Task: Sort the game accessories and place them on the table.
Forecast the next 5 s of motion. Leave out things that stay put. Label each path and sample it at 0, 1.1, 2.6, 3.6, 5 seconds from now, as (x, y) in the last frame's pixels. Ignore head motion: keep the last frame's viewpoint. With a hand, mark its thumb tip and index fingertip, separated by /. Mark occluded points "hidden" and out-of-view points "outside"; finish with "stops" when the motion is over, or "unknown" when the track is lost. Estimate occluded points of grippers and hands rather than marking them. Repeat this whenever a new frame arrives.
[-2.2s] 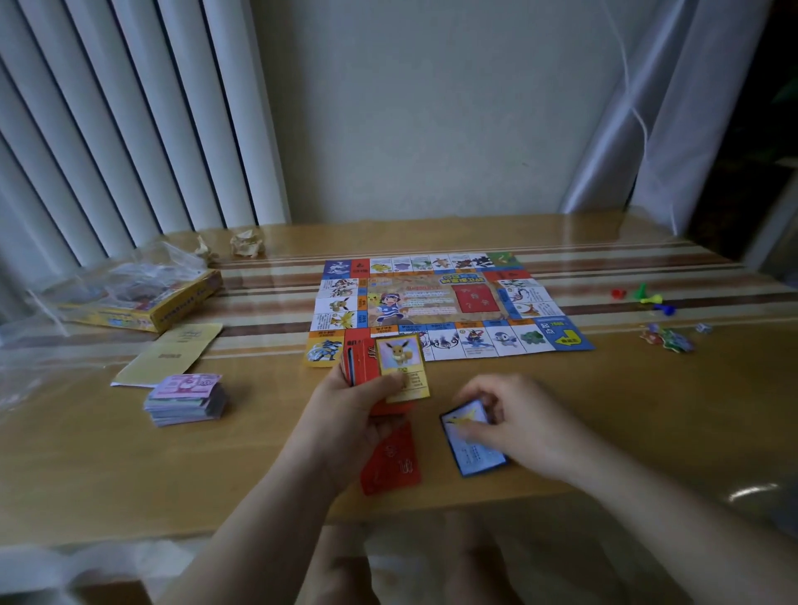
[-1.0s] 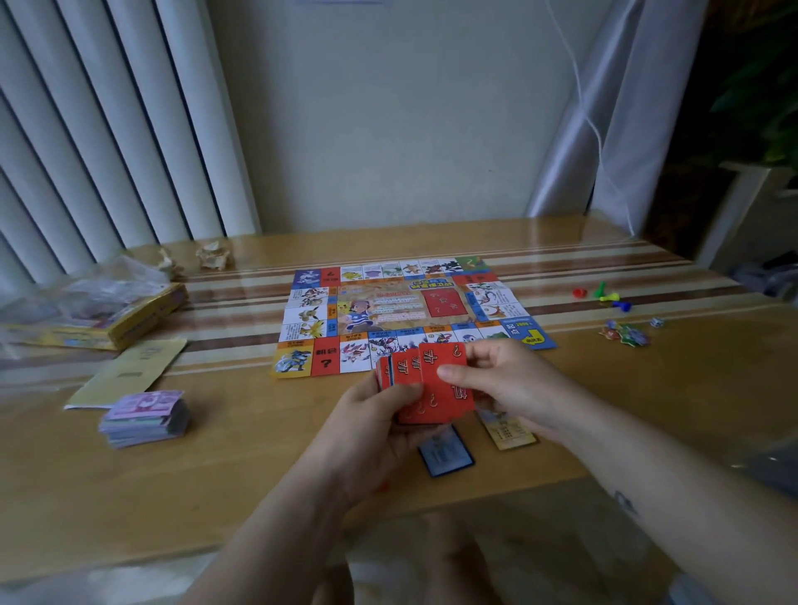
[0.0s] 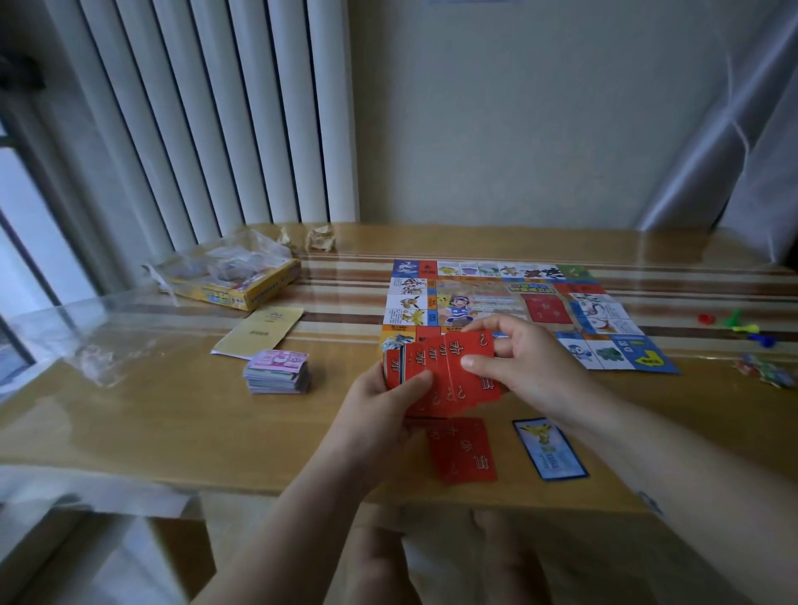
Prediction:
deck of mixed game cards: (409, 377) (413, 374) (357, 365) (528, 375) (497, 362)
bunch of red chance cards: (454, 372) (464, 367) (458, 413) (456, 456) (456, 456)
bunch of yellow cards: hidden hidden (380, 355) (592, 369) (642, 414)
left hand: (434, 370)/(441, 357) (434, 360)/(441, 350) (378, 353)/(379, 341) (568, 379)/(570, 366) (524, 348)/(518, 350)
right hand: (458, 356)/(457, 333) (468, 356)/(464, 331) (445, 401)/(436, 374) (557, 356)/(550, 339) (614, 405)/(601, 380)

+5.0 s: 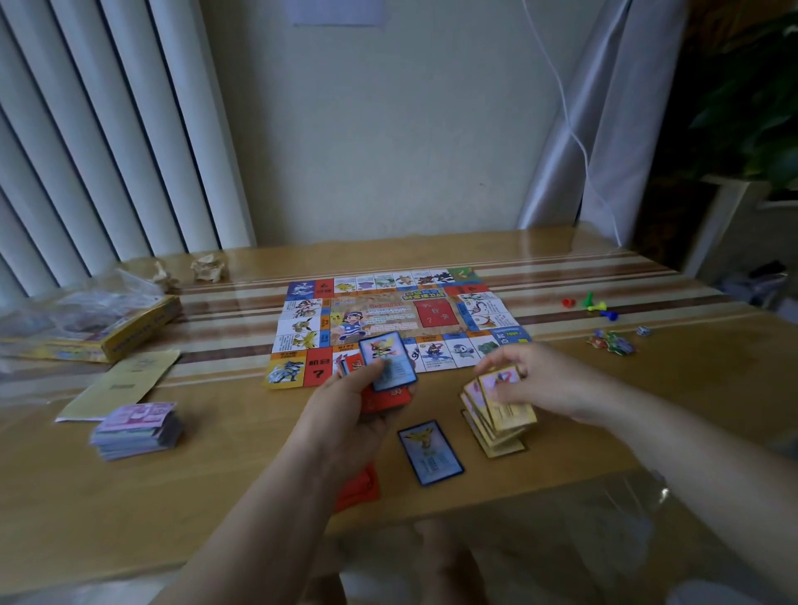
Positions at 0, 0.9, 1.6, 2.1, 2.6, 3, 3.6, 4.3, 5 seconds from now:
deck of mixed game cards: (372, 377) (331, 396) (306, 418) (264, 418) (329, 406) (342, 397) (324, 393) (390, 402) (354, 400)
bunch of yellow cards: (501, 403) (476, 439) stops
blue character card: (388, 361) (429, 421) (414, 461) (414, 461) (414, 461) (414, 461) hidden hidden hidden
red chance card: hidden (337, 388) (346, 393) (353, 473) stops
bunch of blue cards: hidden hidden hidden (276, 404) (374, 394) (399, 383) (431, 448) stops
yellow card with brown creature: hidden hidden hidden hidden hidden hidden (335, 387) (497, 410) (493, 431)
blue character card: hidden hidden hidden hidden hidden hidden hidden (396, 395) (417, 386)
left hand: (393, 359)/(392, 361) (340, 380)/(344, 369) (336, 403)/(340, 384) (276, 405)/(283, 392) (369, 394)/(367, 380) (369, 386)/(373, 373) (341, 378)/(345, 368) (401, 393)/(415, 374) (364, 380)/(374, 371)
right hand: (485, 397)/(472, 377) (421, 403)/(419, 390) (333, 368)/(329, 358) (324, 430)/(330, 412) (362, 372)/(362, 377) (386, 361)/(390, 368) (406, 426)/(411, 405) (485, 390)/(474, 383) (412, 371)/(409, 358)

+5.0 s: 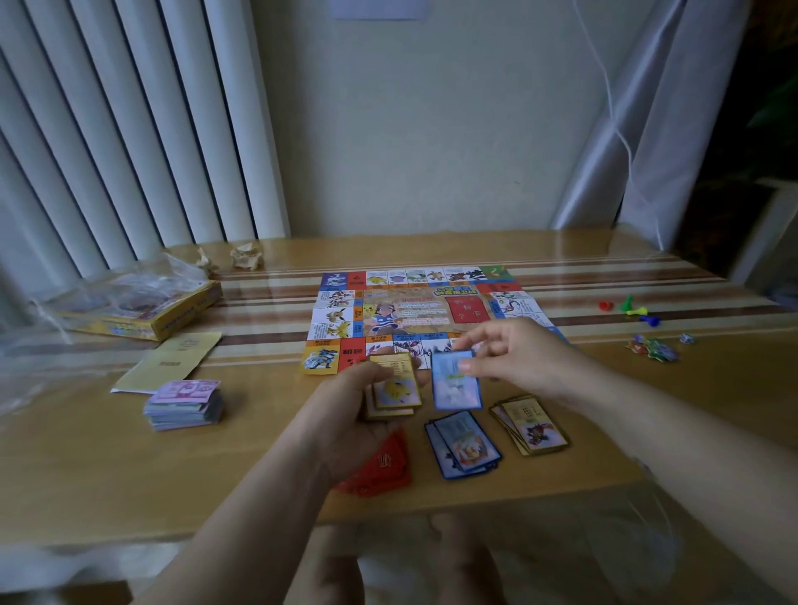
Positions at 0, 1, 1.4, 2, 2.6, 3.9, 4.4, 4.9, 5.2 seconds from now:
deck of mixed game cards: (390, 389) (410, 390) (407, 386) (414, 383) (429, 383) (393, 383) (403, 383) (395, 389) (380, 382)
blue character card: (455, 379) (459, 448) (459, 448) (459, 448) (459, 448) (459, 448) (459, 448) (459, 448) hidden
bunch of yellow cards: (395, 382) (461, 379) (465, 379) (478, 365) (556, 407) (536, 392) (540, 413) (538, 427) (538, 427)
blue character card: hidden hidden hidden hidden hidden (424, 380) (434, 379) (455, 385) (455, 441)
bunch of blue cards: hidden hidden hidden hidden (437, 370) (389, 370) (396, 370) (401, 380) (385, 371)
left hand: (401, 370)/(411, 362) (436, 383)/(440, 364) (452, 376)/(447, 364) (448, 360)/(449, 362) (435, 379)/(439, 373) (423, 372)/(410, 360) (431, 371)/(418, 360) (417, 373)/(412, 371) (390, 376)/(393, 365)
right hand: (449, 364)/(447, 351) (450, 366)/(453, 355) (458, 364)/(452, 352) (474, 354)/(469, 341) (537, 405)/(528, 380) (514, 388)/(508, 368) (519, 404)/(513, 372) (454, 371)/(455, 357) (446, 411)/(446, 390)

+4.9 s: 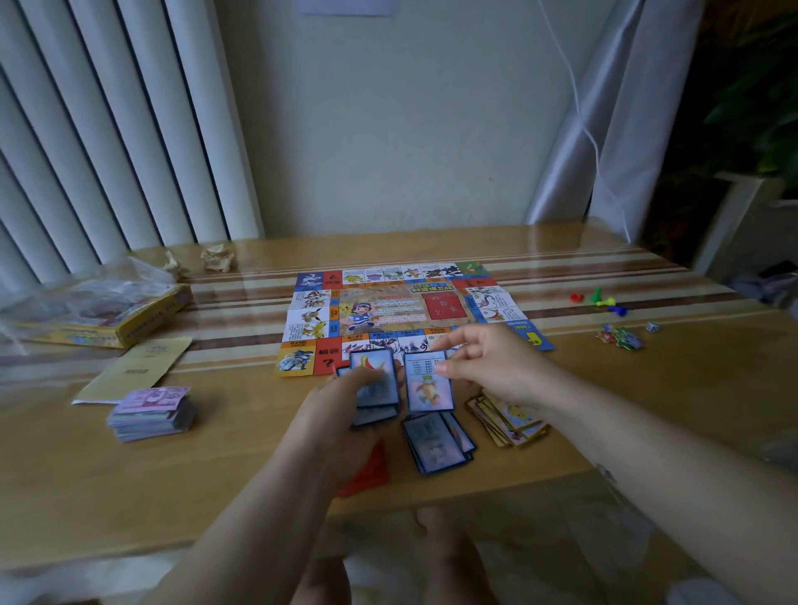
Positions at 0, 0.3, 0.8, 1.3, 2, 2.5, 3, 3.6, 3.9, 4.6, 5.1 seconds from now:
deck of mixed game cards: (370, 388) (354, 381) (385, 394) (384, 381) (366, 373) (365, 370) (361, 370) (349, 363) (372, 366) (385, 369) (378, 373)
blue character card: (428, 380) (430, 436) stops
bunch of blue cards: (375, 378) (358, 370) (426, 377) (437, 369) (440, 363) (436, 366) (444, 363) (524, 367) (528, 389) (440, 369) (439, 365)
yellow character card: hidden hidden hidden hidden hidden hidden (417, 336) (498, 385) (511, 418) stops
yellow card with green creature: hidden hidden hidden hidden hidden (369, 361) (358, 363) (348, 357) (370, 361) (391, 359) (387, 367)
left hand: (391, 371)/(387, 369) (364, 374)/(367, 363) (404, 390)/(416, 368) (409, 370)/(416, 358) (388, 357)/(401, 353) (401, 356)/(402, 349) (394, 367)/(393, 352) (383, 356)/(377, 344) (407, 364)/(397, 353) (413, 361)/(420, 350) (402, 358)/(409, 351)
right hand: (428, 367)/(428, 353) (422, 407)/(421, 387) (408, 368)/(410, 353) (421, 359)/(422, 353) (428, 355)/(428, 333) (425, 357)/(428, 344) (431, 350)/(427, 335) (503, 363)/(497, 350) (505, 384)/(506, 366) (431, 353)/(425, 341) (433, 352)/(422, 329)

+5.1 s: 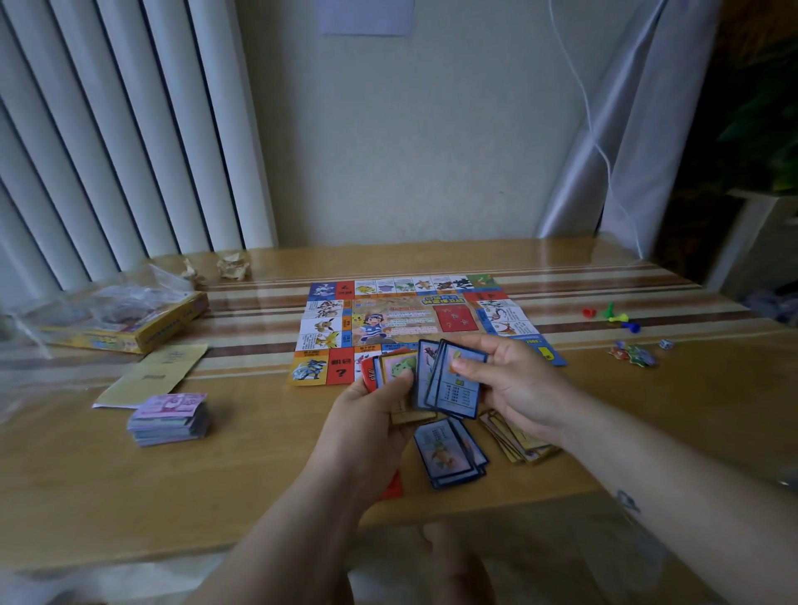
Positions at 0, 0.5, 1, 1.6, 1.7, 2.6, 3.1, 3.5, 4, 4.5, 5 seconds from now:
deck of mixed game cards: (393, 384) (367, 387) (401, 399) (410, 391) (411, 390) (380, 394) (383, 405) (356, 401) (339, 396) (345, 391) (358, 399)
bunch of blue cards: (454, 378) (448, 446) (449, 453) (449, 453) (449, 453) hidden hidden hidden hidden hidden hidden
yellow card with green creature: (401, 379) (378, 386) (434, 392) (534, 416) (520, 421) stops
blue character card: hidden hidden (406, 402) (425, 393) (426, 391) (448, 457) stops
left hand: (417, 370)/(423, 363) (375, 381)/(383, 369) (434, 393)/(439, 372) (431, 390)/(436, 372) (432, 390)/(434, 372) (395, 389)/(402, 367) (371, 394)/(390, 383) (335, 384)/(360, 380) (316, 378)/(333, 373) (308, 366)/(335, 363) (354, 371)/(363, 354)
right hand: (447, 365)/(437, 342) (421, 424)/(414, 400) (420, 380)/(429, 373) (506, 408)/(504, 379) (503, 410)/(505, 371) (428, 411)/(433, 386) (391, 380)/(390, 382) (365, 380)/(360, 381) (355, 378)/(349, 373) (365, 371)/(359, 364) (353, 382)/(344, 356)

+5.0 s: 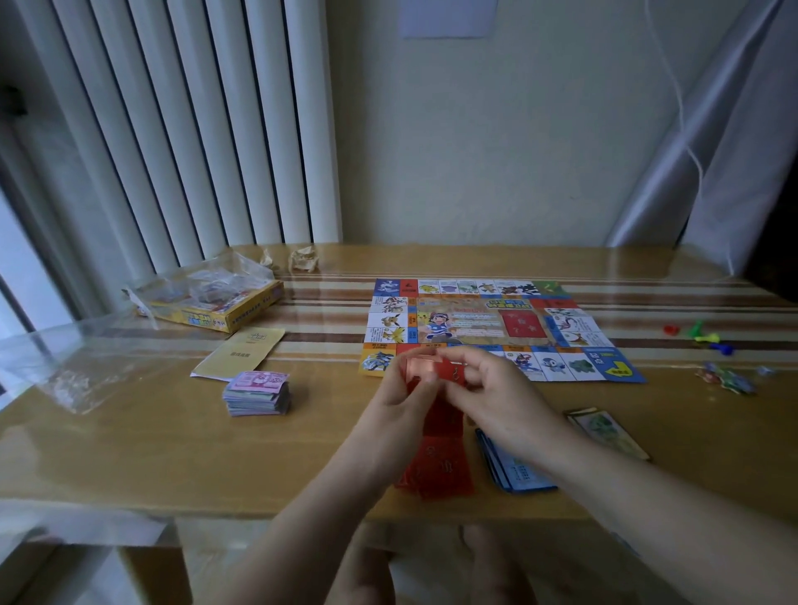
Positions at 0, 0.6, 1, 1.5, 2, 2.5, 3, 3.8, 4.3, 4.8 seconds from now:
deck of mixed game cards: (434, 393) (430, 456) (431, 459) (431, 459) (431, 459) (431, 459) (431, 459) (431, 459) (431, 459) hidden
stack of play money: (257, 392) (257, 392) (257, 392) (267, 397) (256, 405) (300, 358) (428, 324) (444, 368) (317, 391) (83, 417)
pink play banknote: hidden hidden hidden hidden hidden hidden hidden hidden (345, 385) (177, 424)
left hand: (435, 366)/(444, 350) (399, 445)/(411, 430) (219, 383)/(230, 369) (198, 399)/(212, 382) (198, 398)/(211, 383) (267, 351)/(271, 337) (438, 302)/(474, 313) (455, 355)/(479, 345) (348, 388)/(353, 373) (108, 407)/(118, 389)
right hand: (432, 376)/(422, 351) (403, 431)/(412, 412) (274, 353)/(280, 358) (240, 406)/(264, 385) (233, 424)/(261, 402) (277, 352)/(266, 354) (436, 302)/(423, 307) (424, 401)/(397, 336) (328, 373)/(345, 372) (176, 412)/(175, 399)

